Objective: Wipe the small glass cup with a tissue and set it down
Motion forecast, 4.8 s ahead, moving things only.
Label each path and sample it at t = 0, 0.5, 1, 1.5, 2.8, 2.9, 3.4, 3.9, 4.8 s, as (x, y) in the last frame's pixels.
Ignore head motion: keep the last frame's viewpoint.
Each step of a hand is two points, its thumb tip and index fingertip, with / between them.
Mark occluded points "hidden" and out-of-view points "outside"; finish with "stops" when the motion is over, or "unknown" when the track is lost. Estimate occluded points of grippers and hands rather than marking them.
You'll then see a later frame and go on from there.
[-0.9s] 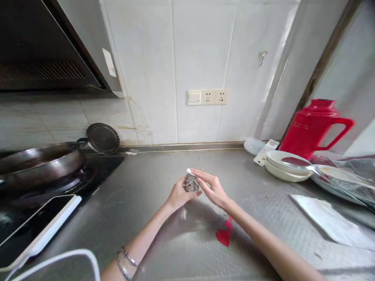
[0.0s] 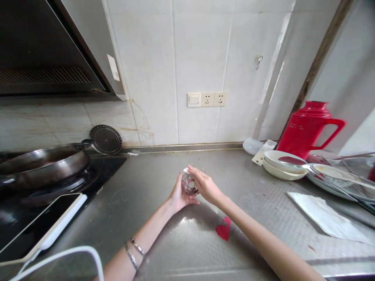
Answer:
small folded white tissue: (186, 170) (180, 177) (178, 184) (191, 183) (186, 192) (192, 187) (187, 173) (180, 193) (184, 183)
right hand: (195, 178)/(186, 170) (188, 189)/(179, 180) (188, 197)/(177, 188) (203, 197)/(190, 190) (199, 207)/(185, 197) (205, 203)/(192, 193) (201, 187)/(187, 175) (192, 207)/(180, 198) (190, 209)/(183, 188)

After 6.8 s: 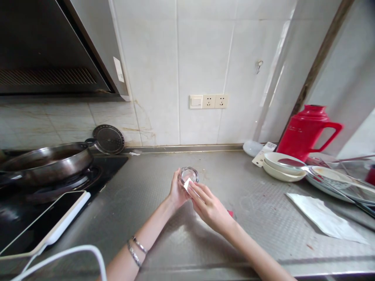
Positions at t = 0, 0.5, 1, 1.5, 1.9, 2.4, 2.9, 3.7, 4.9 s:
small clear glass cup: (189, 177) (188, 176) (190, 176) (195, 178) (194, 177) (190, 175) (199, 176) (197, 175) (194, 176)
small folded white tissue: (187, 184) (202, 174) (198, 165) (200, 165) (198, 167) hidden hidden hidden (200, 168)
left hand: (180, 168)/(196, 174) (180, 168)/(193, 175) (195, 178)/(184, 163) (202, 190)/(193, 168) (201, 187)/(193, 169) (199, 182)/(187, 168) (202, 186)/(193, 168) (199, 184)/(191, 167) (200, 184)/(189, 168)
right hand: (197, 200)/(185, 189) (206, 176)/(204, 177) (200, 165)/(198, 164) (203, 161)/(197, 168) (198, 166)/(192, 168) (201, 167)/(192, 166) (206, 162)/(196, 166) (205, 163)/(197, 167) (202, 167)/(198, 168)

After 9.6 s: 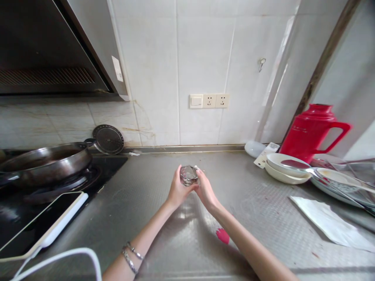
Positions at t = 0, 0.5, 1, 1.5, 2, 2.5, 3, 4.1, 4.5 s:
small clear glass cup: (189, 176) (193, 175) (187, 174) (179, 171) (195, 187) (190, 178) (188, 176) (191, 179) (188, 177)
small folded white tissue: (196, 168) (201, 167) (194, 166) (193, 173) (195, 172) (198, 172) (188, 181) (187, 183) (204, 169)
left hand: (197, 184)/(181, 165) (197, 187)/(188, 168) (196, 184)/(182, 169) (190, 177)/(176, 168) (197, 202)/(199, 180) (196, 188)/(189, 172) (197, 187)/(185, 169) (199, 192)/(189, 169) (194, 187)/(186, 171)
right hand: (196, 171)/(192, 167) (202, 164)/(194, 169) (195, 170)/(188, 168) (195, 176)/(189, 176) (202, 173)/(192, 171) (209, 185)/(194, 171) (200, 196)/(187, 181) (203, 191)/(184, 183) (214, 179)/(202, 169)

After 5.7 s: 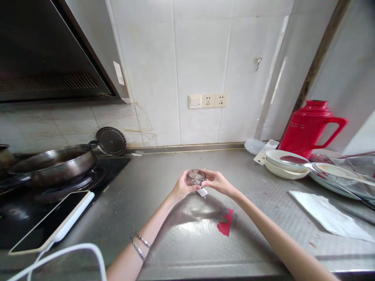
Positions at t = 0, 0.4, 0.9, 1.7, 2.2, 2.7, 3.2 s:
small clear glass cup: (196, 177) (219, 175) (242, 180) (242, 183) stops
left hand: (201, 188)/(195, 172) (224, 190)/(217, 171) (248, 196)/(237, 173) (248, 195)/(237, 175) (216, 171)/(208, 161) (173, 172)/(176, 170) (178, 177)/(177, 172)
right hand: (200, 186)/(195, 171) (225, 184)/(220, 167) (249, 189)/(243, 174) (247, 190)/(242, 176) (235, 168)/(233, 159) (204, 177)/(204, 171) (205, 178)/(205, 171)

